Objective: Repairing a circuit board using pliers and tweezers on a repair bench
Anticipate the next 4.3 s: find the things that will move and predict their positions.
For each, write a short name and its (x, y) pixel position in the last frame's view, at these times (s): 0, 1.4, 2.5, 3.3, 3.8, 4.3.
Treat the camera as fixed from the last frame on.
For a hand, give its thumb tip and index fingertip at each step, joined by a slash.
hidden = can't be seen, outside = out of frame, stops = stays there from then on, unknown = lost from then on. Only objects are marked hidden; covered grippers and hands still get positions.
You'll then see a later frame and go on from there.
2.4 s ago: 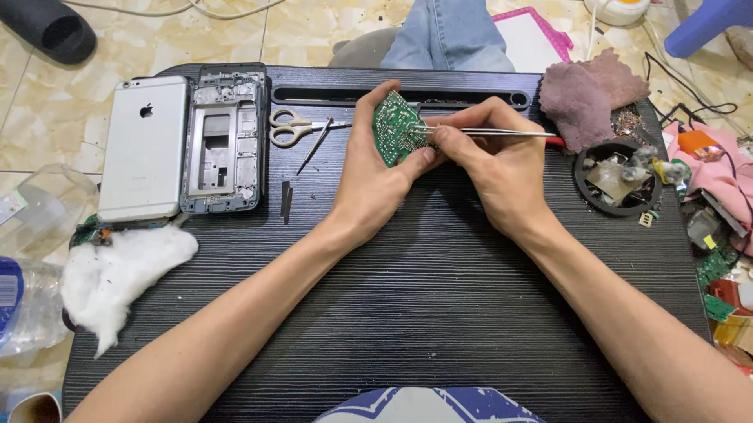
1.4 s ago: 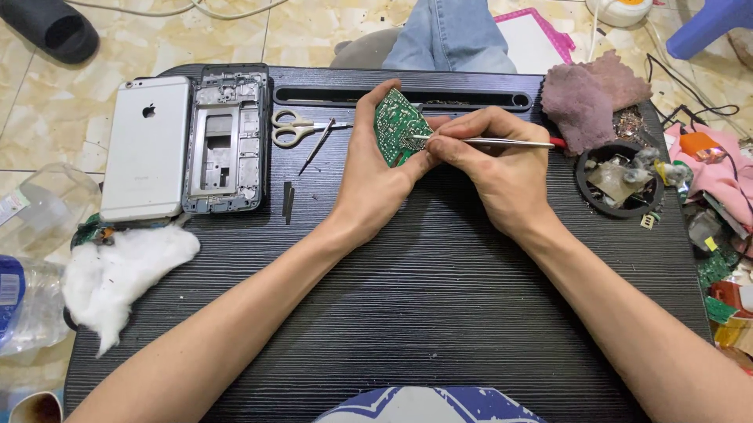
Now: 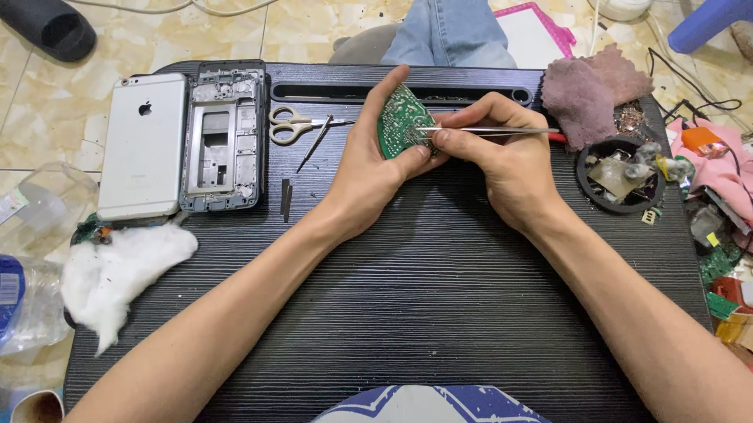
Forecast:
green circuit board: (404, 121) (369, 84) (378, 115) (365, 130) (281, 67) (283, 60)
metal tweezers: (487, 130) (504, 126) (415, 167) (376, 190) (302, 107) (304, 102)
red-handled pliers: (557, 137) (557, 137) (557, 137) (516, 183) (538, 219) (538, 219)
mauve cleaning cloth: (589, 94) (589, 94) (589, 94) (589, 94) (573, 71) (328, 220)
left hand: (429, 151)/(411, 69) (373, 80)/(342, 43) (406, 87)/(377, 74) (340, 86)/(369, 94) (269, 32)/(281, 25) (272, 22)/(284, 17)
right hand: (437, 136)/(450, 128) (468, 101)/(460, 107) (421, 157)/(405, 84) (490, 177)/(512, 174) (583, 96)/(575, 68) (317, 271)/(298, 221)

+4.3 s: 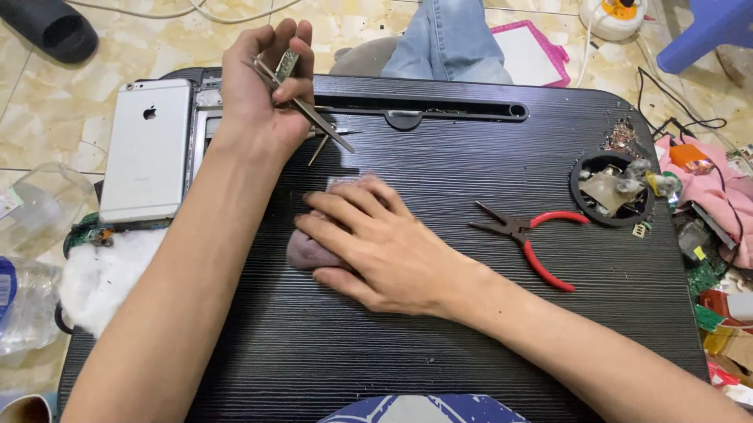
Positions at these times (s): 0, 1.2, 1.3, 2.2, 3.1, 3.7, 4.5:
green circuit board: (286, 67) (305, 74) (306, 77) (362, 92) (372, 95) (339, 63) (350, 88)
metal tweezers: (306, 108) (317, 119) (319, 126) (370, 141) (375, 144) (345, 118) (357, 139)
mauve cleaning cloth: (329, 226) (390, 156) (405, 147) (591, 134) (564, 102) (404, 230) (499, 126)
left hand: (276, 30)/(288, 26) (295, 34)/(302, 38) (297, 42)/(305, 46) (358, 57)/(367, 60) (377, 56)/(380, 61) (343, 26)/(343, 35) (357, 53)/(350, 61)
right hand: (316, 275)/(298, 225) (378, 177)/(375, 152) (404, 168)/(393, 141) (478, 143)/(475, 112) (580, 124)/(581, 76) (399, 229)/(406, 204) (506, 143)/(495, 122)

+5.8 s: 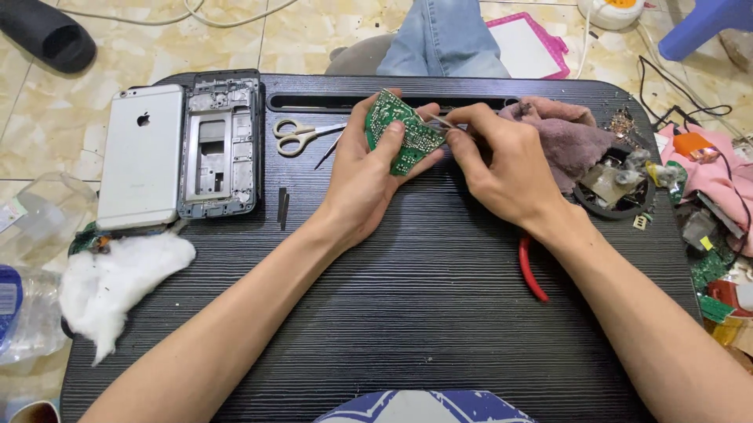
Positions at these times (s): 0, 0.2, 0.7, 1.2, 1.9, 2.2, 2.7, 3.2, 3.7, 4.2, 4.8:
green circuit board: (401, 130) (400, 131) (397, 126) (405, 141) (374, 122) (373, 117) (379, 121) (386, 123) (390, 133) (396, 135) (401, 135)
metal tweezers: (456, 129) (455, 123) (449, 122) (455, 132) (437, 183) (447, 186) (486, 139) (471, 122) (463, 124) (451, 135) (459, 136)
red-handled pliers: (524, 247) (524, 247) (524, 247) (524, 247) (487, 253) (472, 226) (506, 181) (565, 158) (552, 137) stops
left hand: (399, 121)/(401, 96) (406, 123)/(388, 114) (415, 132)/(398, 96) (428, 146)/(414, 107) (385, 119)/(367, 95) (386, 117)/(367, 83) (392, 119)/(374, 87) (402, 124)/(382, 87) (409, 137)/(394, 97) (425, 138)/(405, 93) (400, 121)/(411, 97)
right hand: (454, 133)/(448, 121) (461, 131)/(450, 130) (458, 131)/(451, 132) (453, 133)/(453, 139) (410, 208)/(447, 179) (428, 228)/(450, 185) (470, 140)/(492, 138) (463, 126)/(475, 126) (464, 132)/(462, 143) (441, 135)/(435, 128) (440, 135)/(454, 129)

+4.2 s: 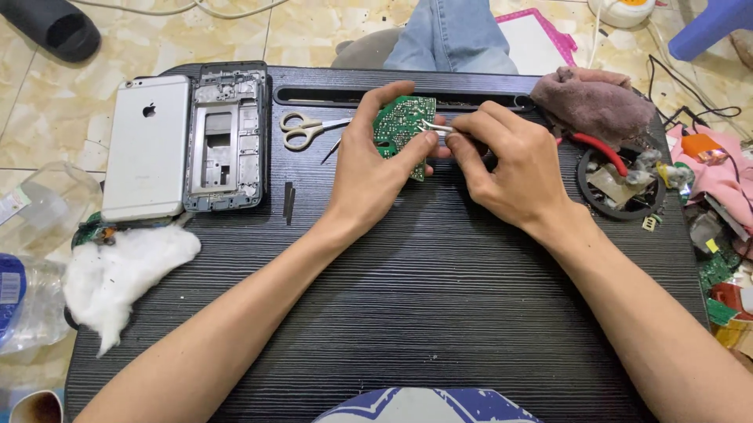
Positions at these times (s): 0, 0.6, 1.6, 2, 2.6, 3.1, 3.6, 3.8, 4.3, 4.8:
metal tweezers: (461, 133) (469, 134) (466, 139) (465, 142) (465, 141) (465, 145) (453, 145) (454, 141) (458, 140) (441, 146)
left hand: (436, 135)/(416, 89) (410, 117)/(421, 93) (404, 123)/(417, 104) (400, 128)/(407, 103) (399, 128)/(407, 106) (397, 128)/(405, 104) (394, 128)/(402, 103) (394, 126)/(402, 101) (391, 127)/(398, 103) (386, 127)/(392, 102)
right hand: (451, 132)/(445, 125) (450, 132)/(464, 126) (445, 136)/(462, 135) (447, 138)/(454, 138) (445, 139)/(454, 136) (444, 141)/(455, 142) (429, 141)/(440, 140) (434, 139)/(444, 140) (439, 136)/(446, 135) (427, 144)/(435, 144)

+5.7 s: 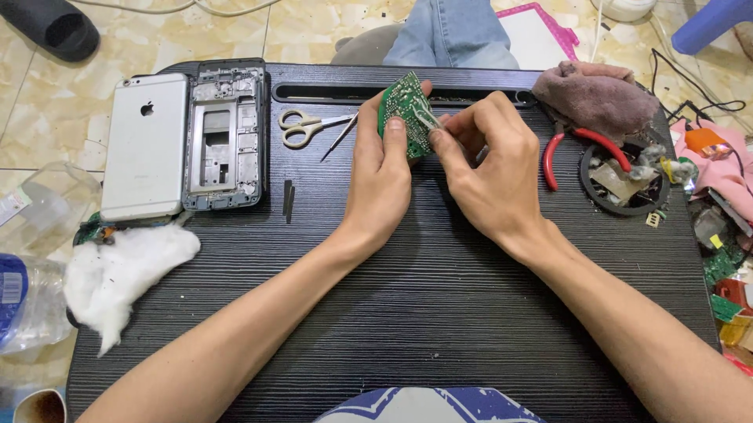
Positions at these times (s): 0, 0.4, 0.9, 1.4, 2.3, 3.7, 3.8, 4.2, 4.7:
green circuit board: (406, 114) (404, 115) (406, 115) (409, 118) (407, 121) (406, 129) stops
metal tweezers: (438, 126) (430, 130) (431, 129) (439, 128) (456, 119) (480, 121) stops
red-handled pliers: (565, 130) (565, 130) (565, 130) (565, 130) (565, 130) (565, 130) (571, 134) (598, 149) (547, 143)
left hand: (390, 117)/(398, 86) (411, 130)/(401, 96) (409, 130)/(404, 101) (410, 125)/(404, 96) (398, 123)/(394, 94) (407, 122)/(397, 98) (406, 121)/(399, 97) (403, 125)/(393, 97) (409, 123)/(402, 100)
right hand: (437, 130)/(447, 132) (430, 135)/(440, 138) (427, 135)/(438, 135) (433, 132)/(446, 133) (446, 123)/(453, 123) (491, 127)/(483, 100) (518, 127)/(531, 109) (530, 154)/(522, 138) (507, 155)/(525, 138)

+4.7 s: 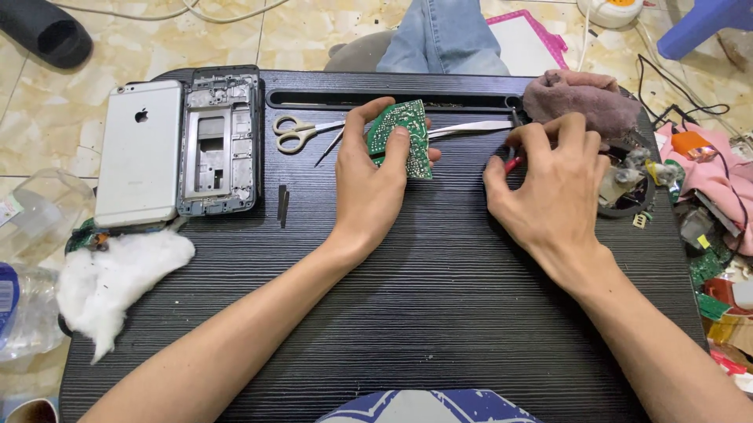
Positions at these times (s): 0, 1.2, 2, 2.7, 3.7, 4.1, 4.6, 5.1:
red-handled pliers: (535, 147) (475, 141) (440, 136) (463, 119) (458, 131) stops
left hand: (402, 129)/(394, 106) (402, 128)/(398, 96) (411, 132)/(380, 100) (409, 130)/(386, 103) (417, 133)/(403, 122) (425, 137)/(401, 120) (425, 134)/(405, 121) (423, 132)/(409, 120)
right hand: (498, 159)/(515, 143) (472, 152)/(469, 140) (439, 174)/(430, 112) (465, 136)/(455, 99) (458, 152)/(451, 115) (447, 135)/(454, 121) stops

